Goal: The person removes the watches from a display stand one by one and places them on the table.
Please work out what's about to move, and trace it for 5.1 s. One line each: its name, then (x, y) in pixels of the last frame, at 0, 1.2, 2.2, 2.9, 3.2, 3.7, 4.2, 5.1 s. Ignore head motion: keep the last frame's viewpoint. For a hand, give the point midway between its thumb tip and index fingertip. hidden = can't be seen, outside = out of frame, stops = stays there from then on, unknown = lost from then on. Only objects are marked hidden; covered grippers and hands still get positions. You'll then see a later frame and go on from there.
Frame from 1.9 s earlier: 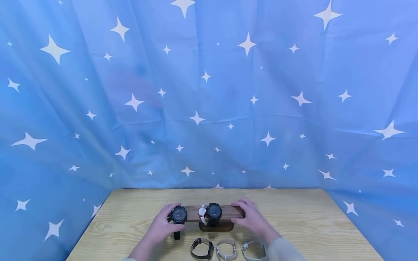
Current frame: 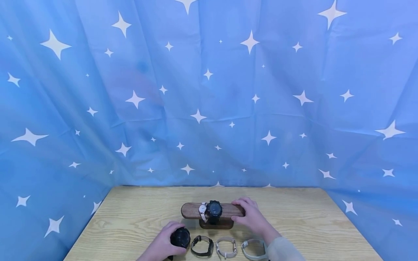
left hand: (191, 239) (194, 234) (203, 215) (210, 210) (212, 208) (212, 210) (213, 211) (208, 211)

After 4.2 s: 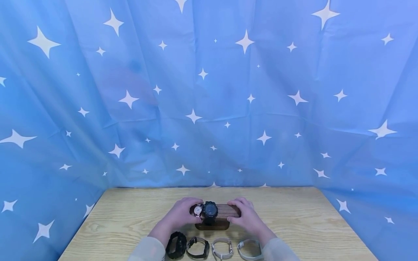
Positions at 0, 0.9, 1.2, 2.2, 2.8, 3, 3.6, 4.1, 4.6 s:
small white analog watch: (197, 211) (194, 211) (194, 211) (183, 210) (184, 211) (183, 211) stops
left hand: (209, 212) (204, 212) (203, 212) (192, 212) (191, 212) (191, 212) (192, 212) (190, 212) (187, 212)

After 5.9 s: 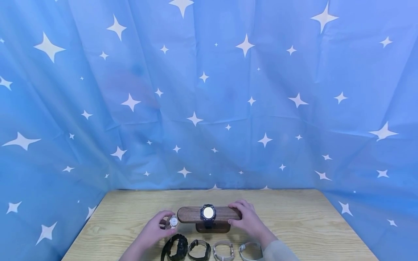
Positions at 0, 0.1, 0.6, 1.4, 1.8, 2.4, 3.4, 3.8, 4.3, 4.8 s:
small white analog watch: (173, 222) (172, 224) (168, 229) (166, 237) (164, 242) (158, 244) (154, 247) (154, 246) (151, 251) (151, 251)
left hand: (180, 223) (179, 224) (176, 231) (173, 240) (172, 244) (166, 246) (163, 249) (163, 247) (165, 235) (171, 228)

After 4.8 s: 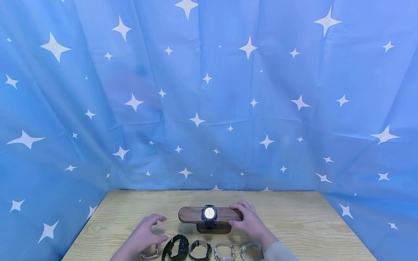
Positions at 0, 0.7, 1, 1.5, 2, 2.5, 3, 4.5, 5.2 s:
black round watch with light-up face: (210, 214) (210, 214) (210, 214) (210, 214) (210, 214) (209, 214) (209, 214) (200, 213) (194, 213)
left hand: (172, 228) (181, 217) (185, 214) (198, 212) (207, 214) (213, 213) (216, 214) (208, 213) (201, 213)

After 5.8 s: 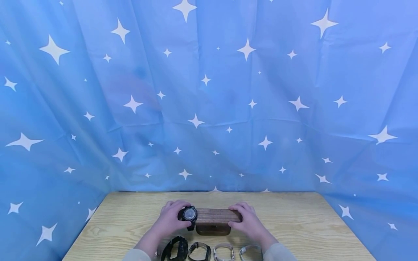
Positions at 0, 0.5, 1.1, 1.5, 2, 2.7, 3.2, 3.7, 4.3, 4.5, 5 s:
black round watch with light-up face: (189, 215) (189, 215) (189, 214) (188, 214) (187, 215) (185, 215) (181, 215) (177, 214) (169, 215) (166, 216) (158, 219)
left hand: (197, 215) (195, 215) (195, 215) (194, 215) (193, 215) (191, 216) (187, 216) (183, 214) (175, 215) (172, 216) (164, 218)

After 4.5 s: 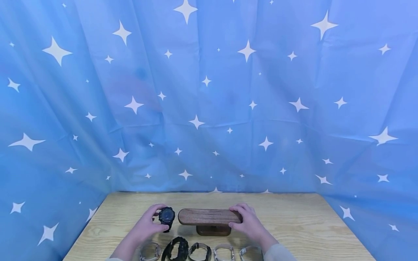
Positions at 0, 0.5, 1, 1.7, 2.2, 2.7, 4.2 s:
black round watch with light-up face: (167, 216) (159, 219) (154, 223) (148, 230) (143, 232) (137, 232) (130, 247)
left hand: (173, 216) (165, 219) (160, 223) (154, 231) (149, 233) (143, 231) (139, 247)

